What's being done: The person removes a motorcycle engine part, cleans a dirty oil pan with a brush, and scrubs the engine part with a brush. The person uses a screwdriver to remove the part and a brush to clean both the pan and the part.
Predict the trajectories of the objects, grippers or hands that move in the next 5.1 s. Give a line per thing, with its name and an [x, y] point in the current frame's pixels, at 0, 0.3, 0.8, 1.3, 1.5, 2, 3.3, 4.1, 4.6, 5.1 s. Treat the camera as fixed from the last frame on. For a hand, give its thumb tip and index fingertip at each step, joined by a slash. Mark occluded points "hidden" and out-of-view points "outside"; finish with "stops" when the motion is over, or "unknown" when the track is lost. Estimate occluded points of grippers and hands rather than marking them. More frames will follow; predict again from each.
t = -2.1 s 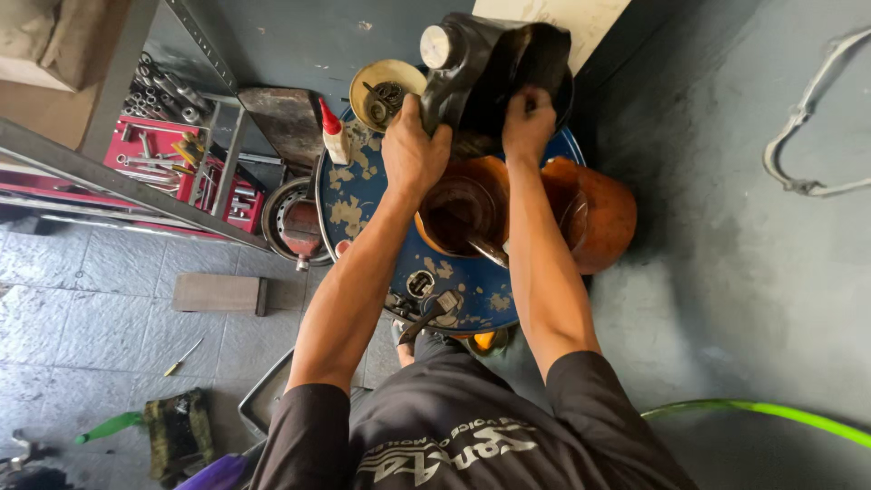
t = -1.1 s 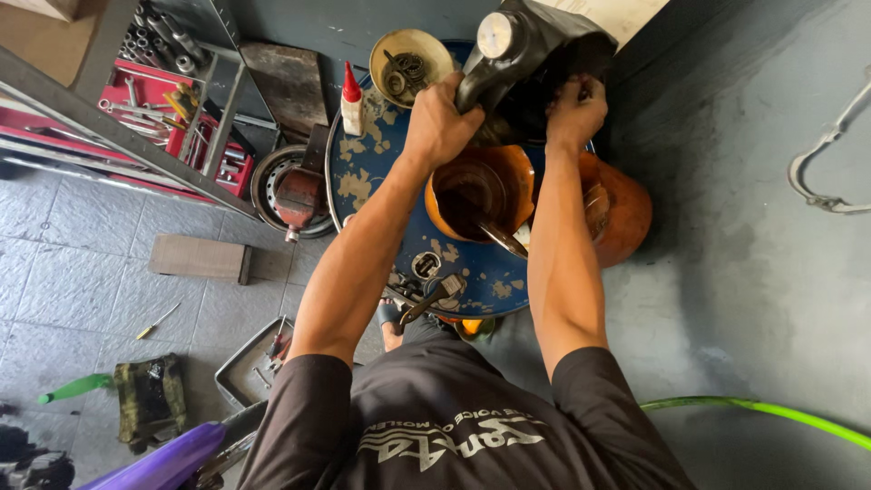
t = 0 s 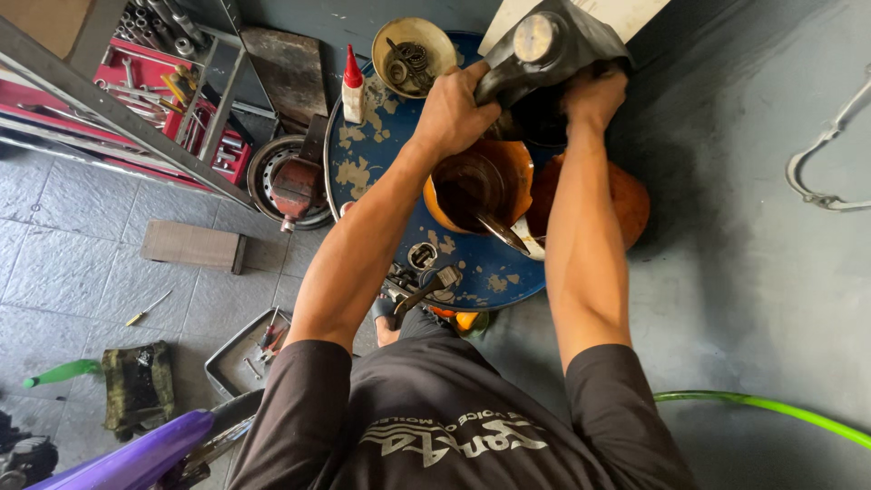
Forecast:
black cut-open oil jug with cap: [558, 57] [566, 43] [576, 51] [579, 54] [581, 51] [598, 56] [585, 67] [589, 52] [581, 45] [587, 56]
left hand: [492, 105]/[489, 74] [501, 94]/[500, 61] [505, 98]/[507, 58] [498, 98]/[505, 58] [496, 95]/[504, 54] [506, 104]/[515, 69] [511, 114]/[514, 78] [505, 100]/[504, 66] [495, 90]/[491, 56] [505, 106]/[502, 77]
right hand: [587, 61]/[582, 59] [579, 57]/[576, 66] [579, 67]/[588, 62] [587, 59]/[615, 19] [588, 67]/[610, 40] [584, 56]/[599, 25] [575, 78]/[590, 54] [579, 104]/[594, 111] [551, 97]/[569, 98] [572, 80]/[591, 57]

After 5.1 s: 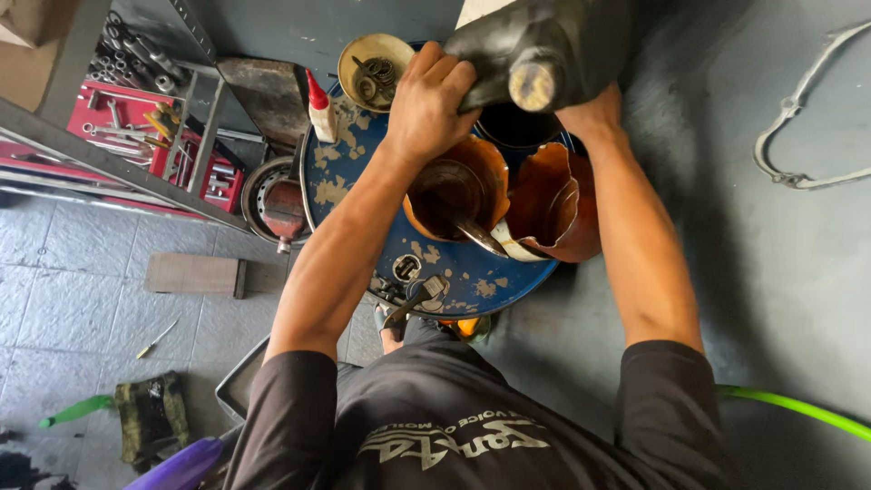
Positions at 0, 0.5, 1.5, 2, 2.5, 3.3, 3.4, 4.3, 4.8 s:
black cut-open oil jug with cap: [547, 49] [539, 35] [518, 34] [526, 17] [516, 44] [372, 96] [364, 104] [298, 145] [369, 143]
small dark-handled paintbrush: hidden [538, 127] [553, 89] [567, 81] [521, 84] [433, 91] [425, 96] [367, 130] [423, 154]
long metal-handled brush: [471, 229] [471, 229] [471, 229] [471, 229] [471, 229] [471, 229] [471, 229] [491, 203] [399, 182]
left hand: [476, 106]/[468, 78] [470, 99]/[458, 72] [451, 102]/[435, 75] [456, 95]/[443, 67] [447, 86]/[443, 67] [346, 148]/[343, 147] [336, 158]/[332, 158] [273, 221]/[268, 226] [324, 232]/[320, 231]
right hand: [542, 73]/[558, 49] [537, 129]/[531, 122] [540, 86]/[539, 79] [559, 89]/[559, 79] [534, 86]/[550, 46] [587, 214]/[659, 191] [598, 206]/[661, 187] [537, 222]/[541, 216] [475, 224]/[486, 199]

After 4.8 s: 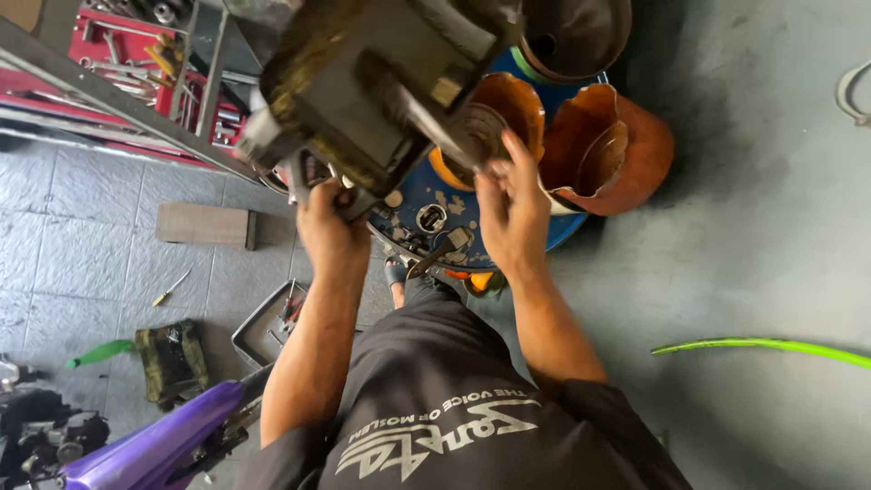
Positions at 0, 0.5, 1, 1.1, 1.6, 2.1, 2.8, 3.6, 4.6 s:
black cut-open oil jug with cap: [378, 84] [260, 114] [205, 133] [206, 127] [147, 178] [92, 282] outside outside outside
small dark-handled paintbrush: [438, 98] [340, 109] [273, 122] [271, 123] [205, 183] [135, 277] [15, 220] hidden outside
long metal-handled brush: [425, 120] [295, 173] [243, 233] [230, 225] [170, 299] [88, 402] outside outside outside
orange pot with jagged rim: [493, 129] [485, 130] outside [582, 2] outside [431, 71] hidden hidden hidden
left hand: [330, 184]/[326, 183] [248, 227]/[246, 235] [213, 250]/[216, 258] [216, 252]/[222, 259] [213, 293]/[214, 300] [177, 360]/[177, 367] [77, 279]/[89, 278] outside [31, 279]/[57, 272]
right hand: [496, 178]/[509, 150] [485, 185]/[490, 180] [581, 41]/[576, 41] [580, 16]/[572, 11] outside/[544, 14] [228, 198]/[227, 199] [75, 260]/[47, 235] outside [68, 352]/[74, 345]

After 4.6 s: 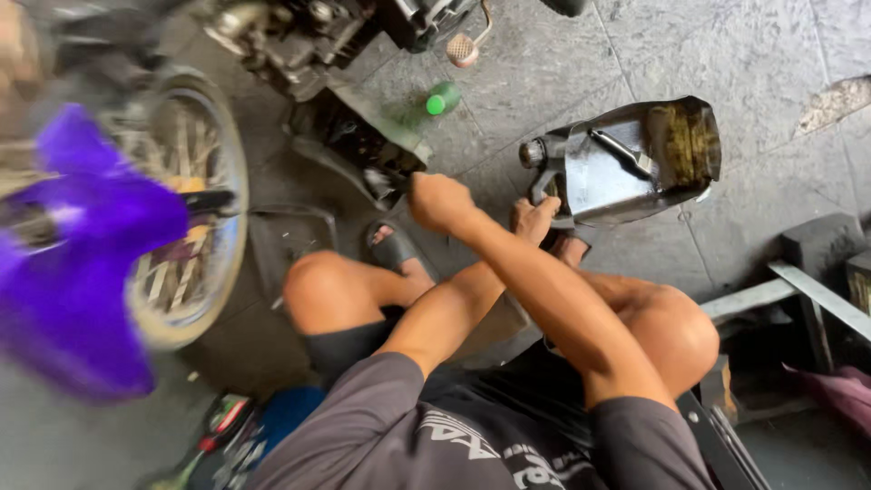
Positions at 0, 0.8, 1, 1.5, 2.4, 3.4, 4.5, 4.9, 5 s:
black cut-open oil jug with cap: [629, 161] [573, 143] [577, 141] [580, 145] [595, 150] [601, 133] [255, 228] [240, 216] [230, 222]
small dark-handled paintbrush: [640, 147] [596, 119] [600, 114] [667, 125] [645, 149] [672, 128] [461, 142] [397, 147] [391, 148]
left hand: [571, 186]/[556, 198] [525, 164]/[522, 158] [520, 169]/[516, 157] [524, 163]/[515, 159] [530, 175]/[517, 171] [526, 186]/[511, 179] [300, 286]/[261, 291] [263, 296]/[226, 286] [259, 298]/[221, 286]
right hand: [397, 184]/[409, 183] [574, 130]/[597, 105] [569, 122]/[592, 90] [662, 101]/[668, 96] [637, 124]/[643, 126] [646, 116]/[650, 112] [379, 142]/[381, 126] [390, 146]/[391, 135] [380, 146]/[383, 133]

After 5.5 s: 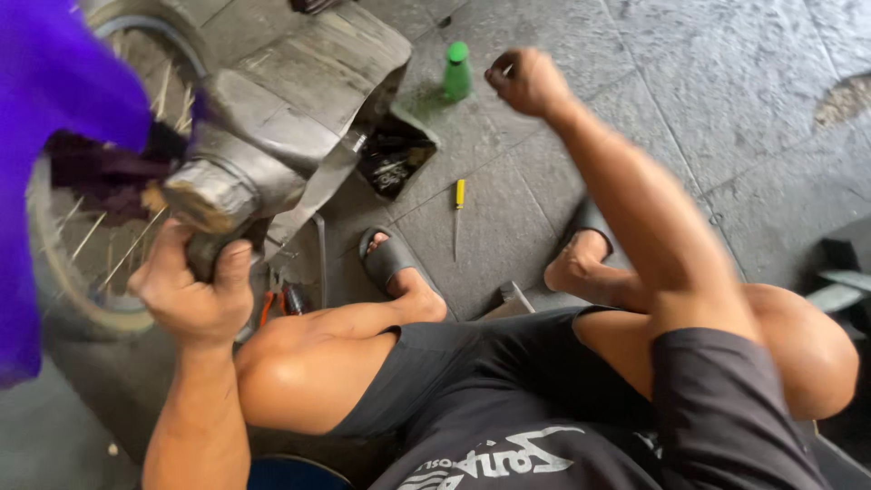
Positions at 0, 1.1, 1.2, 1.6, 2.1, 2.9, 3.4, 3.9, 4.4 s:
black cut-open oil jug with cap: [299, 122] [699, 206] [705, 205] [796, 305] [866, 377] hidden hidden hidden hidden
yellow-handled screwdriver: [459, 215] [459, 215] [459, 215] [459, 215] [459, 215] [459, 215] [465, 218] [320, 247] [222, 346]
left hand: [243, 250]/[203, 234] [623, 178]/[612, 205] [631, 180]/[619, 208] [617, 146]/[606, 159] [446, 144]/[444, 154] [346, 194]/[350, 206] [345, 307]/[349, 319] [329, 240]/[336, 237] [244, 341]/[224, 344]
right hand: [482, 68]/[491, 68] [642, 215]/[619, 213] [640, 218]/[623, 213] [697, 270]/[681, 278] [817, 357]/[788, 352] [599, 180]/[598, 168] [489, 199]/[474, 195] [410, 208]/[396, 196] [462, 160]/[464, 156]

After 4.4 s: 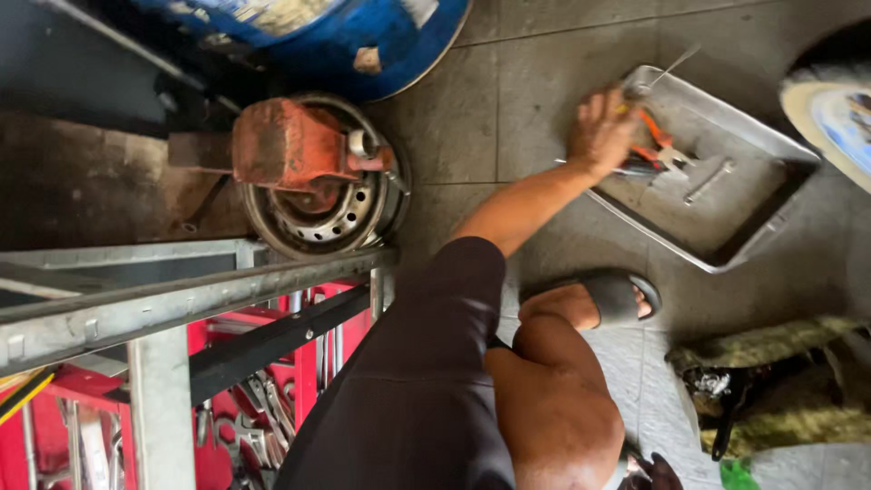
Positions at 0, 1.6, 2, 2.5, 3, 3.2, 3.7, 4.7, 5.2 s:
long metal-handled brush: [762, 410] [762, 410] [762, 410] [762, 410] [762, 410] [762, 410] [773, 415] [803, 445] [803, 464]
dirty olive cut-open jug of engine parts: [776, 388] [776, 388] [776, 388] [776, 388] [779, 384] [765, 372] [764, 383] [769, 420] [766, 441]
right hand: [653, 430]/[650, 422] outside outside outside outside [649, 445]/[662, 461] [684, 428]/[695, 439] [750, 441]/[760, 444] [729, 442]/[734, 445]

